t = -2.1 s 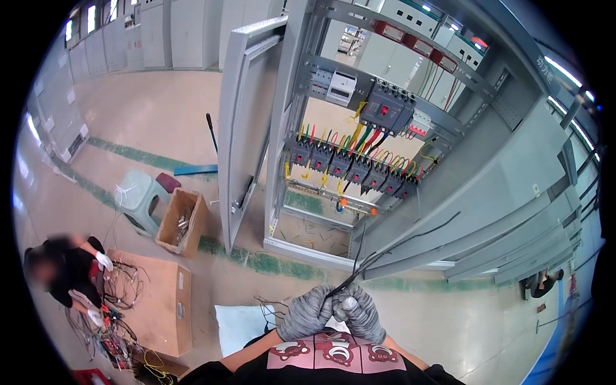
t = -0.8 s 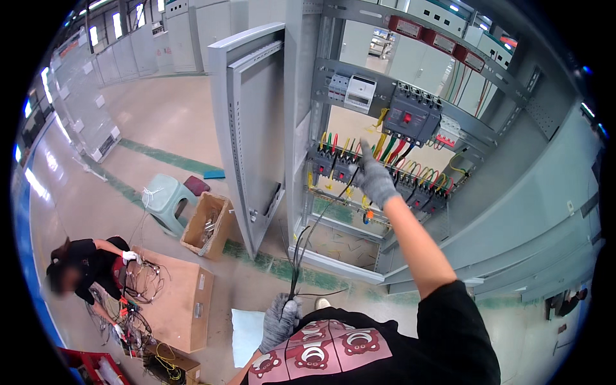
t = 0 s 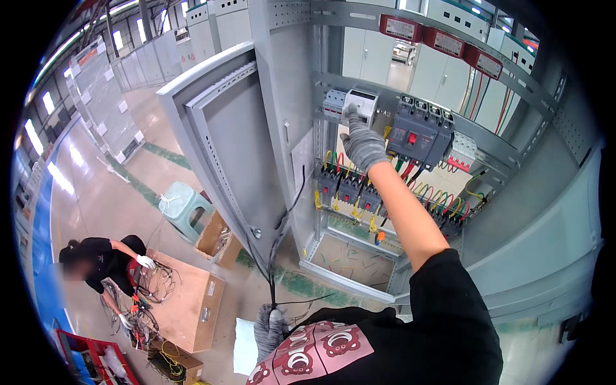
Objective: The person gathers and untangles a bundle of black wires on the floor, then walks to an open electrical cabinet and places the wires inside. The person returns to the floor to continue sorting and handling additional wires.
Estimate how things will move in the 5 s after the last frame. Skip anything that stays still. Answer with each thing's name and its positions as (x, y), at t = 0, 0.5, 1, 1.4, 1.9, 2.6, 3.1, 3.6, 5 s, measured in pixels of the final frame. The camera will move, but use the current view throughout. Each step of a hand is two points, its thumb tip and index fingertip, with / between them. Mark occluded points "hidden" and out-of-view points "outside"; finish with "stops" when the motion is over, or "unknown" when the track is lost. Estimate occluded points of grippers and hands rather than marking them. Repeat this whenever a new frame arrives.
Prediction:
short black wire bundle: (273, 298) (277, 302) (254, 319) (229, 322) (238, 319) (235, 326) (221, 333) (274, 342) outside
left hand: (276, 310)/(281, 311) (275, 312)/(281, 312) (250, 329)/(260, 330) (228, 332)/(238, 333) (230, 329)/(240, 330) (231, 336)/(239, 333) (227, 338)/(232, 331) (275, 346)/(270, 339) outside
right hand: (346, 135)/(357, 104) (354, 143)/(362, 111) (358, 142)/(370, 111) (277, 223)/(269, 213) (206, 369)/(182, 347) (240, 338)/(243, 332) (235, 357)/(233, 347) (296, 362)/(280, 350) outside

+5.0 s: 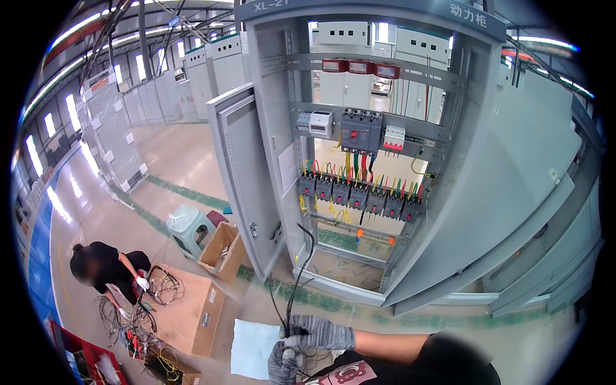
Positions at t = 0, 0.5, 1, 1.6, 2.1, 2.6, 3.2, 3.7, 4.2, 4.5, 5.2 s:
short black wire bundle: (288, 329) (279, 337) (258, 321) (276, 305) (286, 290) (295, 268) (274, 254) (261, 251) (277, 238) (273, 234) (290, 246)
left hand: (291, 350)/(294, 343) (283, 362)/(287, 356) (264, 331)/(270, 328) (282, 313)/(286, 311) (290, 299)/(294, 298) (302, 285)/(303, 284) (279, 262)/(285, 264) (263, 256)/(267, 259) (275, 247)/(280, 250) (274, 243)/(280, 245) (290, 256)/(293, 251)
right hand: (288, 340)/(290, 336) (282, 355)/(281, 352) (378, 124)/(381, 110) (385, 67)/(386, 62) (382, 71)/(385, 62) (379, 71)/(389, 63) (353, 70)/(354, 47) (357, 80)/(348, 58) (287, 250)/(281, 235) (341, 153)/(340, 135) (387, 86)/(389, 69)

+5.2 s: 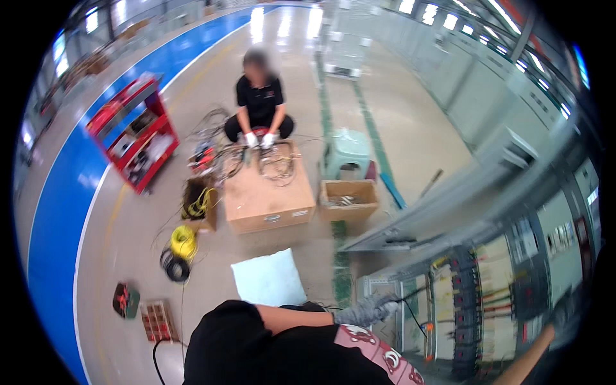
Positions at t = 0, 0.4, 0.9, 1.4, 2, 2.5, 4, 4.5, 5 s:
short black wire bundle: (402, 299) (390, 302) (400, 334) (389, 357) (296, 357) (307, 376) outside outside outside
left hand: (393, 307)/(397, 302) (383, 312)/(380, 313) (391, 343)/(391, 340) (375, 359)/(380, 355) (285, 359)/(283, 351) (301, 375)/(299, 366) outside outside (281, 370)/(277, 364)
right hand: (573, 285)/(587, 279) (543, 267)/(558, 253) (412, 357)/(410, 349) (389, 383)/(377, 375) (298, 373)/(282, 375) outside/(326, 379) outside outside outside

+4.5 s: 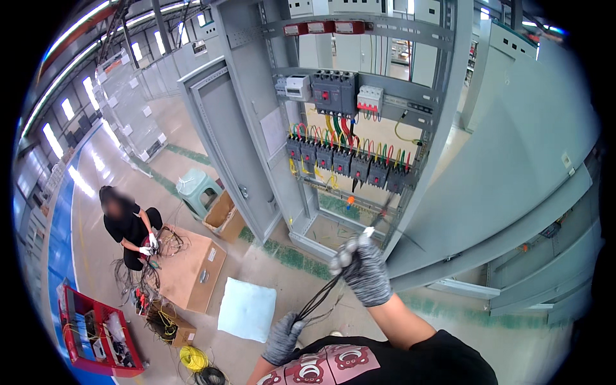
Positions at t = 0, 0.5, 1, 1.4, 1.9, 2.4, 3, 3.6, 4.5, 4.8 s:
short black wire bundle: (319, 298) (320, 281) (267, 318) (229, 334) (165, 349) (156, 378) outside (123, 382) (110, 365) (110, 374)
left hand: (302, 322)/(301, 319) (262, 329)/(260, 328) (207, 367)/(204, 368) outside/(195, 384) outside outside outside outside (97, 366)/(101, 368) (98, 376)/(101, 378)
right hand: (367, 236)/(351, 248) (419, 185)/(406, 195) (377, 179)/(383, 194) (296, 220)/(290, 226) (167, 294)/(166, 297) (141, 321)/(140, 325) (119, 339)/(119, 341) (111, 355)/(112, 357) (110, 344)/(110, 346) (111, 358)/(114, 360)

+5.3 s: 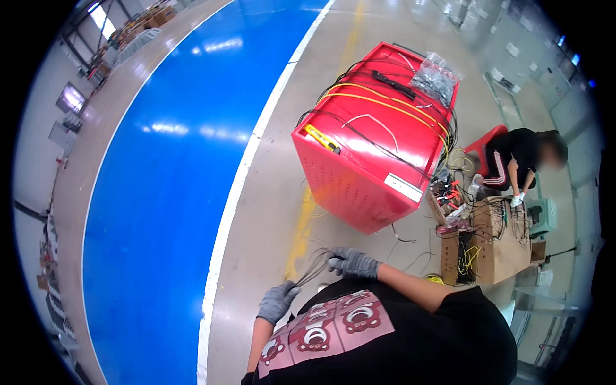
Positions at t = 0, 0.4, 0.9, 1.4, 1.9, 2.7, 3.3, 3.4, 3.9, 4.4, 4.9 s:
short black wire bundle: (308, 274) (238, 245) (235, 177) (260, 128) (294, 89) (367, 53) (374, 90) (389, 96) stops
left hand: (299, 288)/(294, 288) (226, 240)/(224, 242) (223, 142)/(220, 146) (246, 81)/(245, 83) (296, 44)/(294, 47) (376, 30)/(374, 31) (393, 55)/(394, 57) (392, 57)/(393, 60) (395, 67)/(396, 70) (403, 72)/(404, 74) (401, 73)/(402, 74)
right hand: (331, 261)/(328, 261) (262, 183)/(260, 182) (275, 99)/(275, 98) (261, 62)/(262, 61) (328, 27)/(329, 26) (391, 25)/(393, 27) (409, 69)/(408, 71) (405, 83)/(404, 85) (398, 124)/(396, 126) (396, 151)/(394, 153) (405, 144)/(404, 146)

